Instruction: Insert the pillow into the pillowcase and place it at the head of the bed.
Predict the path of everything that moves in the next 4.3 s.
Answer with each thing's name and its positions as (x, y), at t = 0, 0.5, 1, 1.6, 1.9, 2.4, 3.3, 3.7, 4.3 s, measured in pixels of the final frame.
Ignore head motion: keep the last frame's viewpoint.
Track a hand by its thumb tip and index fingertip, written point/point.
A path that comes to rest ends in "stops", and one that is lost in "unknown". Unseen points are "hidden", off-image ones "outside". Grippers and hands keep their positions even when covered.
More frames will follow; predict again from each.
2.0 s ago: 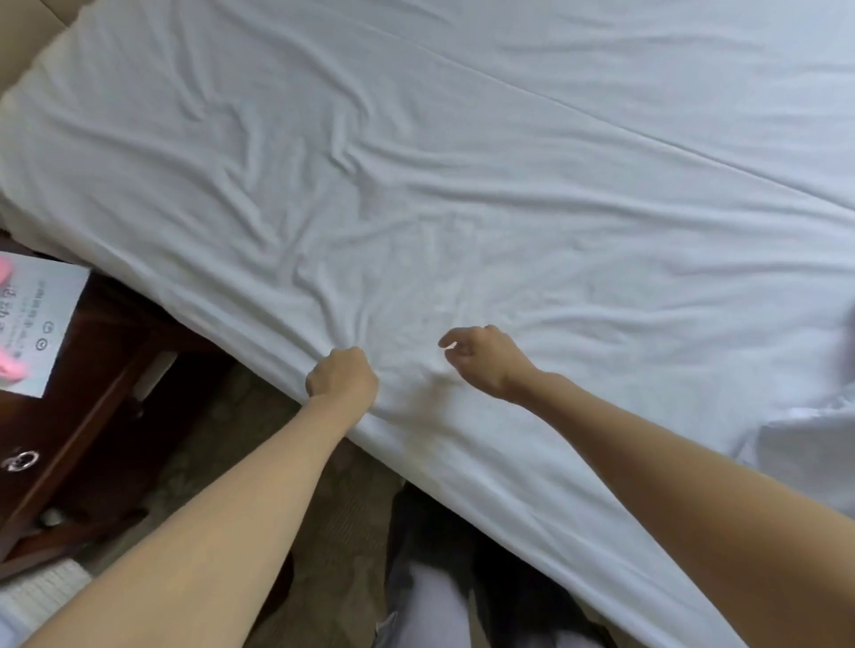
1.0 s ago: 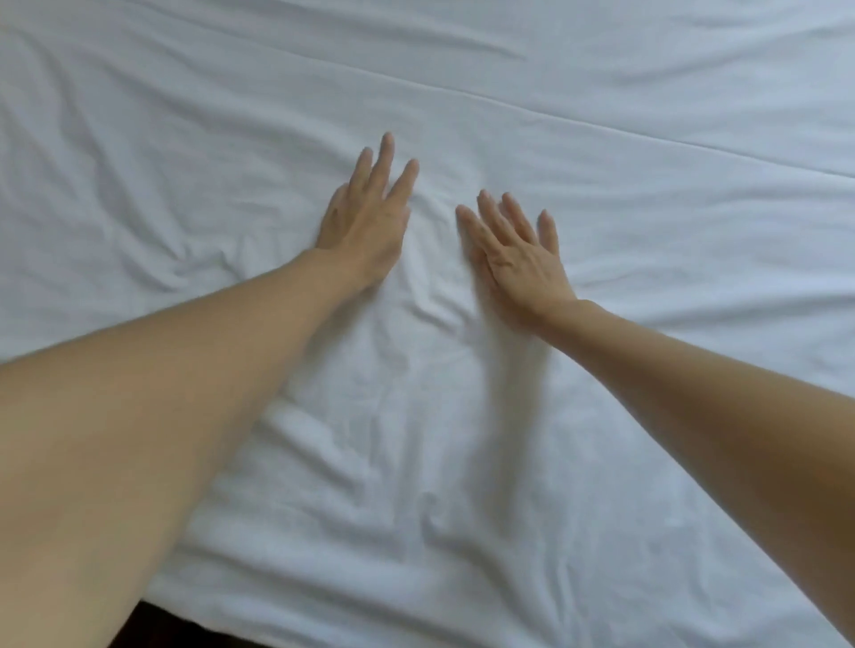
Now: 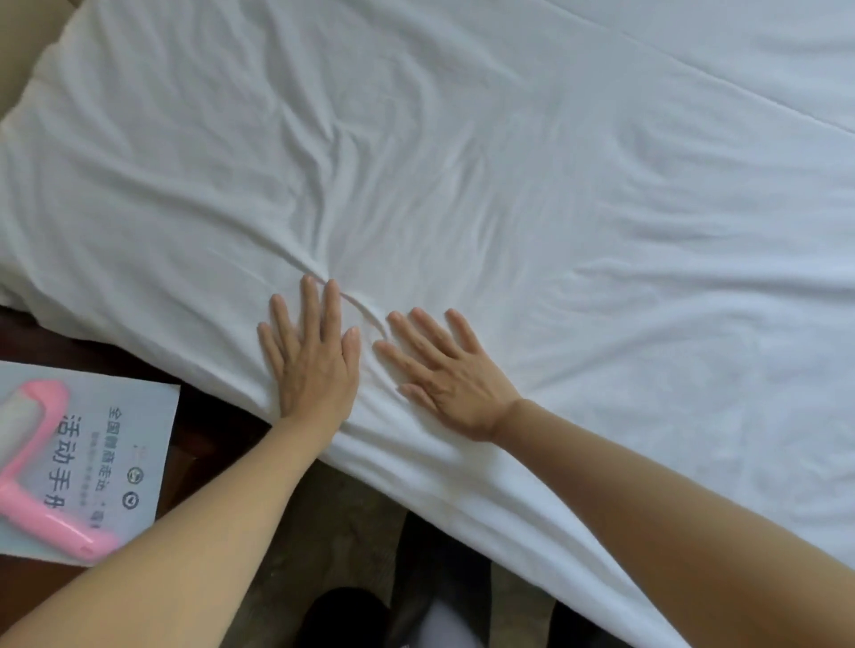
white bed sheet: (534, 227) (501, 277) (463, 286) (464, 287) (461, 303) (469, 298) (558, 169) stops
pink lint roller: (16, 461) (16, 461) (16, 461) (16, 461) (16, 461) (16, 461) (16, 461) (16, 461) (67, 439)
left hand: (352, 327)/(321, 279) (305, 384)/(224, 387) (252, 426)/(254, 417) (256, 429)/(248, 422) (288, 412)/(292, 423) (333, 421)/(336, 429) (306, 380)/(322, 341) (123, 468)/(156, 443) outside
right hand: (400, 370)/(388, 337) (398, 471)/(406, 418) (426, 454)/(407, 459) (376, 436)/(382, 441) (365, 440)/(384, 437) (381, 439)/(387, 450) (448, 431)/(452, 428) (251, 484)/(259, 479) (59, 536)/(82, 518)

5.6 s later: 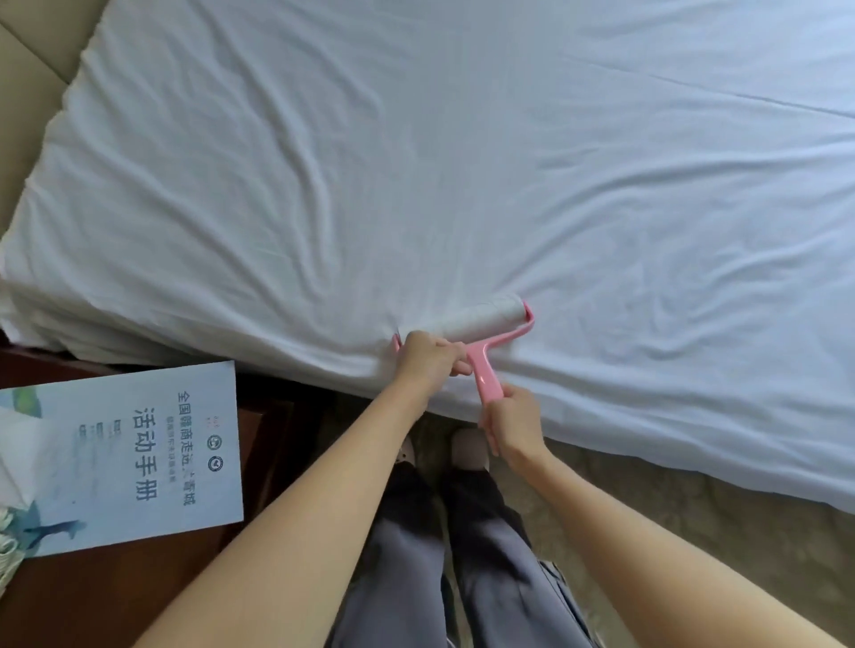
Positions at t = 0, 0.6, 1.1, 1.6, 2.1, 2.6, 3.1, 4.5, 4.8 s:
pink lint roller: (468, 337) (432, 229) (458, 300) (511, 361) (483, 261) (511, 362) (541, 381) (507, 405) (554, 435)
left hand: (460, 348)/(473, 361) (405, 282)/(422, 285) (408, 333)/(426, 337) (465, 394)/(476, 401) (434, 307)/(444, 299) (519, 382)/(523, 394) (541, 398)/(549, 416) unknown
right hand: (486, 416)/(480, 413) (454, 305)/(450, 289) (477, 384)/(471, 369) (518, 447)/(527, 447) (489, 311)/(492, 318) (522, 386)/(509, 437) (558, 426)/(566, 466) (524, 437)/(536, 468) (563, 464)/(584, 490)

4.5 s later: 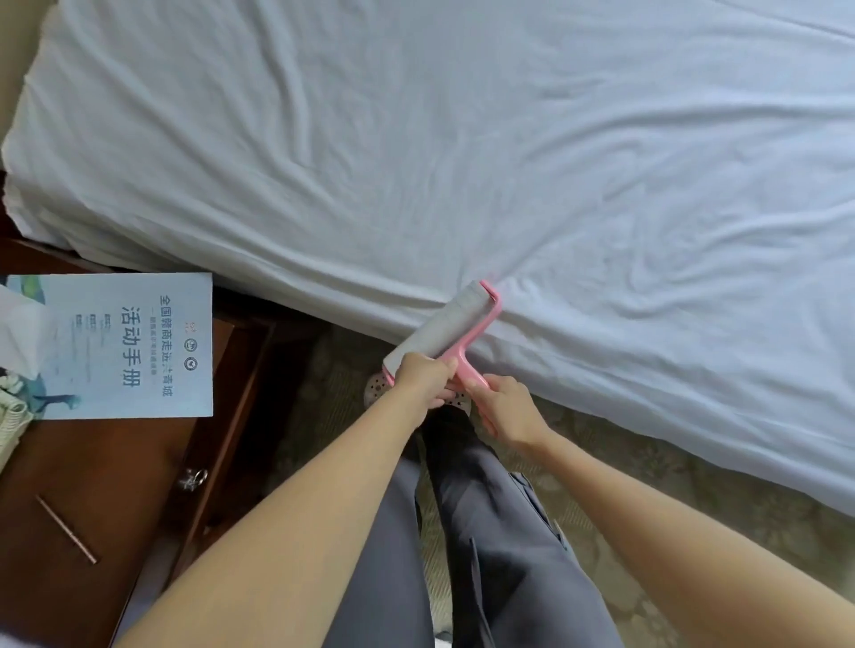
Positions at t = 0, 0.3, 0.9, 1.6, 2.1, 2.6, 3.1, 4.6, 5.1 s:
pink lint roller: (449, 341) (481, 369) (302, 269) (60, 351) (83, 353) stops
right hand: (464, 374)/(468, 403) (493, 402)/(503, 426) (330, 327)/(322, 347) (89, 391)/(107, 370) (129, 374)/(139, 358) (72, 164)/(74, 155) outside outside unknown

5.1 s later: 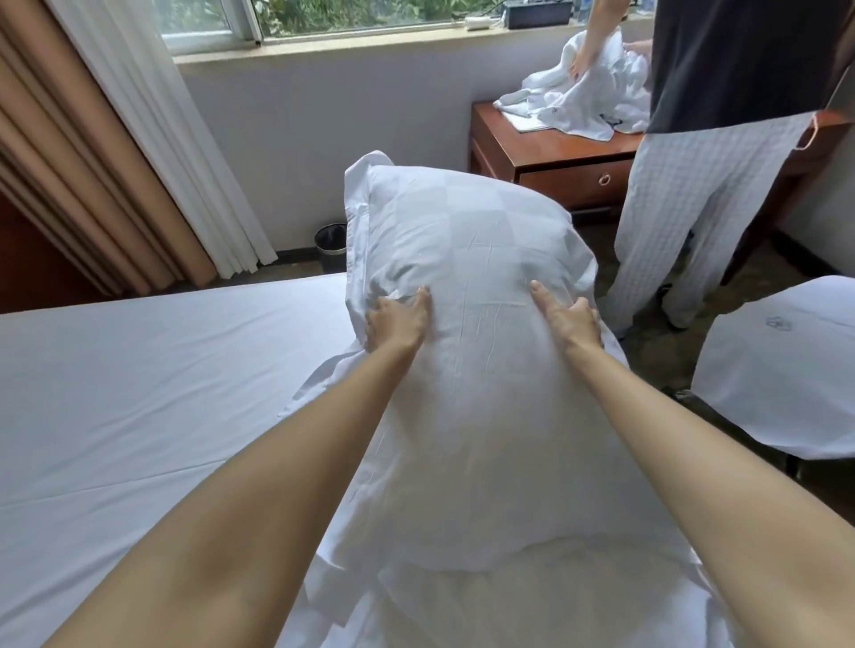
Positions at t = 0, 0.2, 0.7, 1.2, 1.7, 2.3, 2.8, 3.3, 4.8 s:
white pillow: (481, 361) (480, 359) (444, 374) (252, 553) outside outside outside outside outside
left hand: (423, 283)/(388, 299) (413, 287)/(400, 302) (325, 301)/(335, 321) outside outside outside outside outside outside
right hand: (532, 281)/(575, 298) (538, 281)/(553, 290) (536, 265)/(515, 256) (291, 299)/(279, 309) outside outside outside outside outside

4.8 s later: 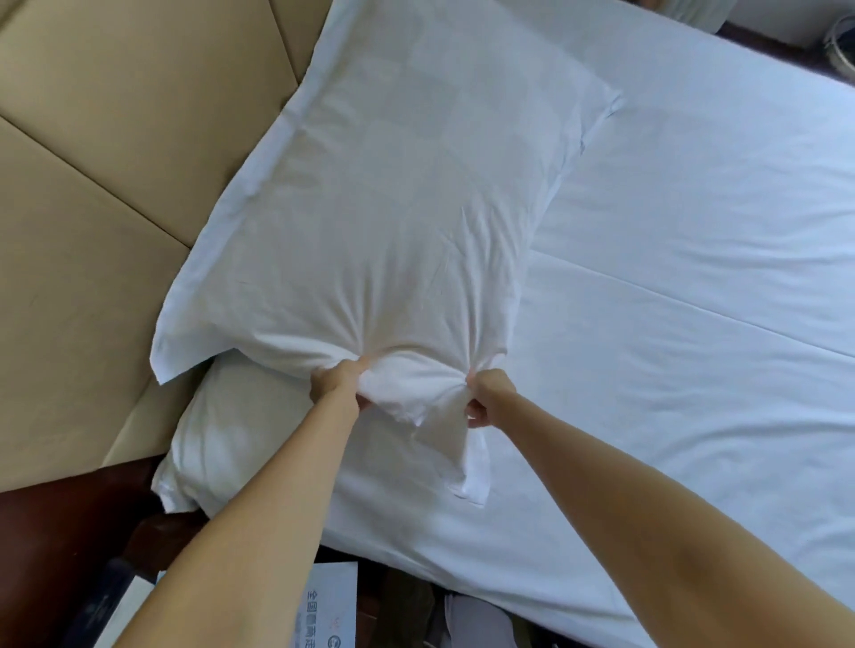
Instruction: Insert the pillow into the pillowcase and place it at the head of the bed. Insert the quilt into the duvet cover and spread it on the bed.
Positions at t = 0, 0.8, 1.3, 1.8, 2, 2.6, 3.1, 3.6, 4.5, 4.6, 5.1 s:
white pillow: (387, 214) (382, 217) (472, 190) stops
left hand: (369, 363)/(354, 365) (400, 286)/(402, 243) (585, 316)/(598, 326) outside outside outside outside outside outside outside outside
right hand: (471, 392)/(466, 395) (509, 310)/(511, 307) (706, 360)/(685, 366) outside outside outside outside outside outside outside outside

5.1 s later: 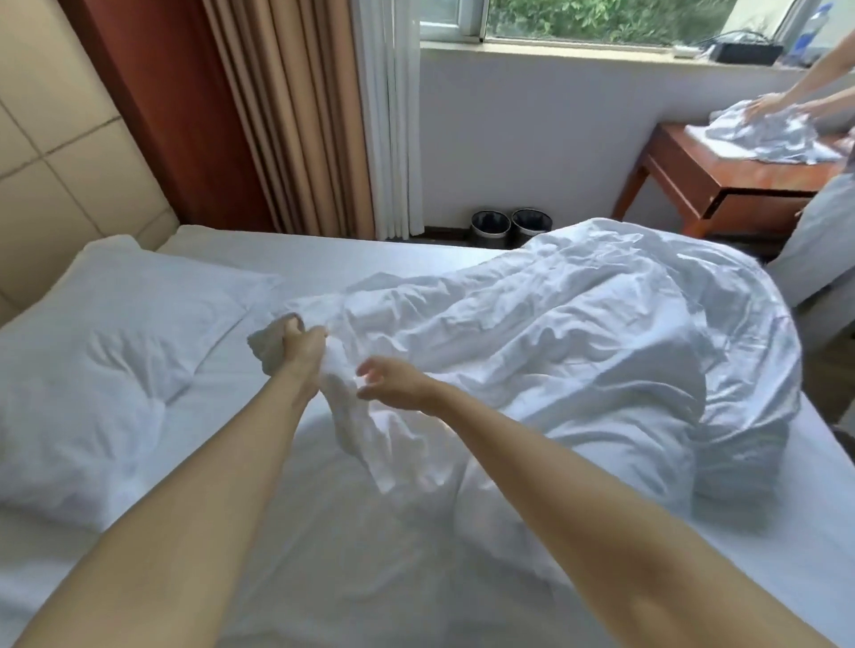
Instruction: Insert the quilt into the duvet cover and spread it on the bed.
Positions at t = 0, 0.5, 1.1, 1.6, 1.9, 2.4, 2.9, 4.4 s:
white duvet: (561, 361) (571, 375) (567, 367) (512, 302) (501, 314) (472, 320) (463, 331) (452, 327)
left hand: (322, 330)/(310, 320) (469, 477)/(463, 487) (410, 402)/(418, 397) (337, 167)/(340, 163) (308, 265)/(303, 252) (332, 423)/(325, 424) (371, 401)/(374, 410) (281, 344)/(286, 349)
right hand: (362, 394)/(360, 381) (524, 422)/(598, 396) (521, 414)/(524, 425) (411, 268)/(408, 284) (361, 315)/(366, 309) (376, 439)/(377, 442) (395, 466)/(399, 462) (349, 391)/(347, 396)

